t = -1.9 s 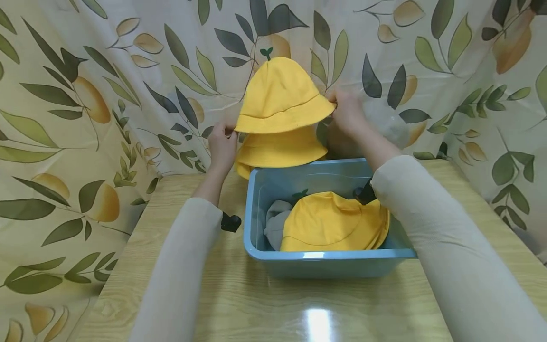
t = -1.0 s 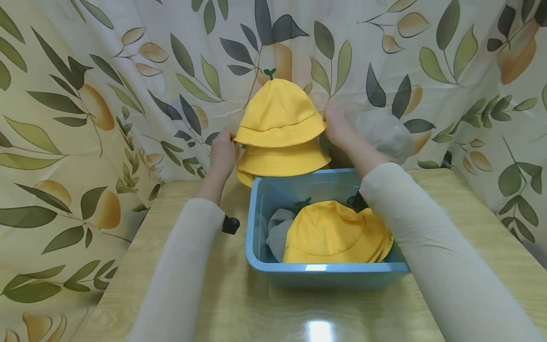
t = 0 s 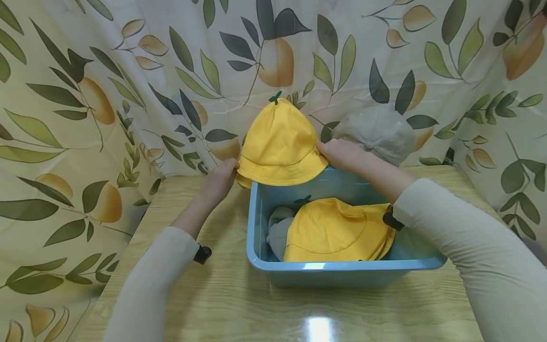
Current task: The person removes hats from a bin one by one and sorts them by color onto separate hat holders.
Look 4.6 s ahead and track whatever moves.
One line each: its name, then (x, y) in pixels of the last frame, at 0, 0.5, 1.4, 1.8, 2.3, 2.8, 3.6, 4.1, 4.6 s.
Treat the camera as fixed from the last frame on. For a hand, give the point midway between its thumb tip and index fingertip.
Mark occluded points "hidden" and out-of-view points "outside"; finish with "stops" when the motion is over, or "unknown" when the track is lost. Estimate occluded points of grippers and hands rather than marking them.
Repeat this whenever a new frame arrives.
yellow bucket hat with green sprout: (337, 232) (337, 232) (337, 232) (337, 232) (337, 232) (337, 232) (347, 237) (341, 234) (332, 220)
left hand: (247, 167) (250, 168) (281, 172) (314, 165) (348, 159) (381, 171) (390, 218) (379, 213) (364, 186)
right hand: (334, 155) (341, 155) (376, 205) (394, 231) (410, 260) (414, 266) (412, 267) (411, 267) (411, 260)

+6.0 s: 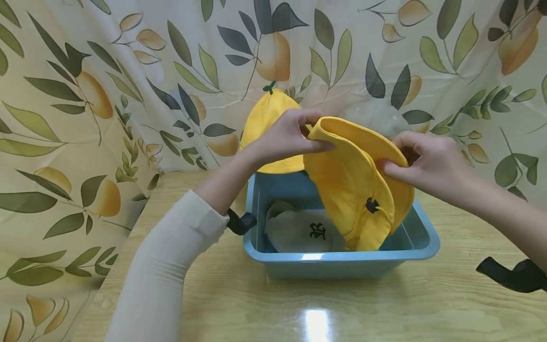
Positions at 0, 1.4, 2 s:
yellow bucket hat with green sprout: (361, 181) (377, 146) (339, 88)
left hand: (342, 140) (299, 165) (269, 124)
right hand: (396, 163) (461, 125) (434, 104)

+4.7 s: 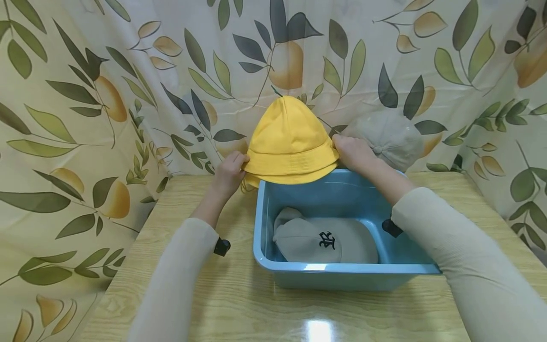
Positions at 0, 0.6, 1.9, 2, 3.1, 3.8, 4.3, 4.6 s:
left hand: (257, 161) (258, 165) (298, 144) (311, 144) (387, 185) (370, 212) (338, 228) (326, 235)
right hand: (348, 148) (349, 151) (372, 149) (381, 156) (424, 247) (411, 255) stops

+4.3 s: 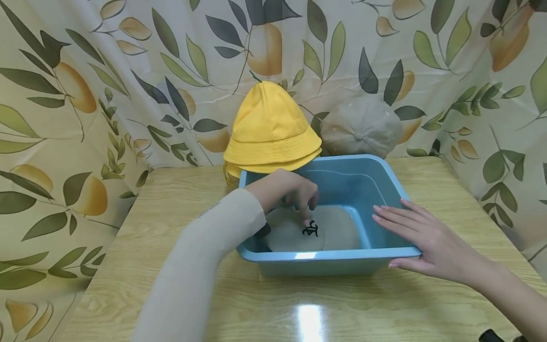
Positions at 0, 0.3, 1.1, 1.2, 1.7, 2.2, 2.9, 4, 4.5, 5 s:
gray baseball cap with black letter R: (311, 231) (310, 230) (312, 227) (315, 225) (337, 217) (355, 202) (376, 211) hidden (413, 113) (409, 79)
left hand: (320, 217) (309, 224) (309, 216) (311, 212) (329, 197) (335, 172) (336, 167) (360, 153) (357, 151) (352, 108)
right hand: (390, 240) (391, 240) (392, 240) (391, 240) (398, 237) (430, 209) (441, 183) unknown

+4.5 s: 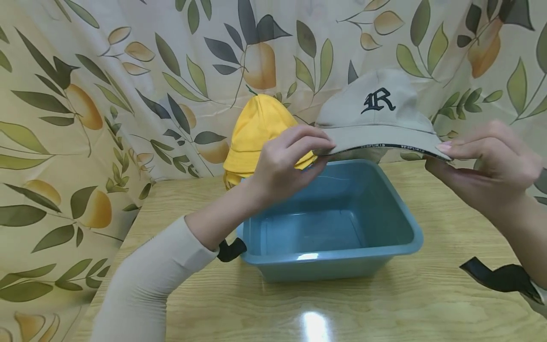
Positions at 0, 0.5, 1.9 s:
gray baseball cap with black letter R: (380, 116) (378, 87) hidden
left hand: (343, 153) (337, 115) unknown

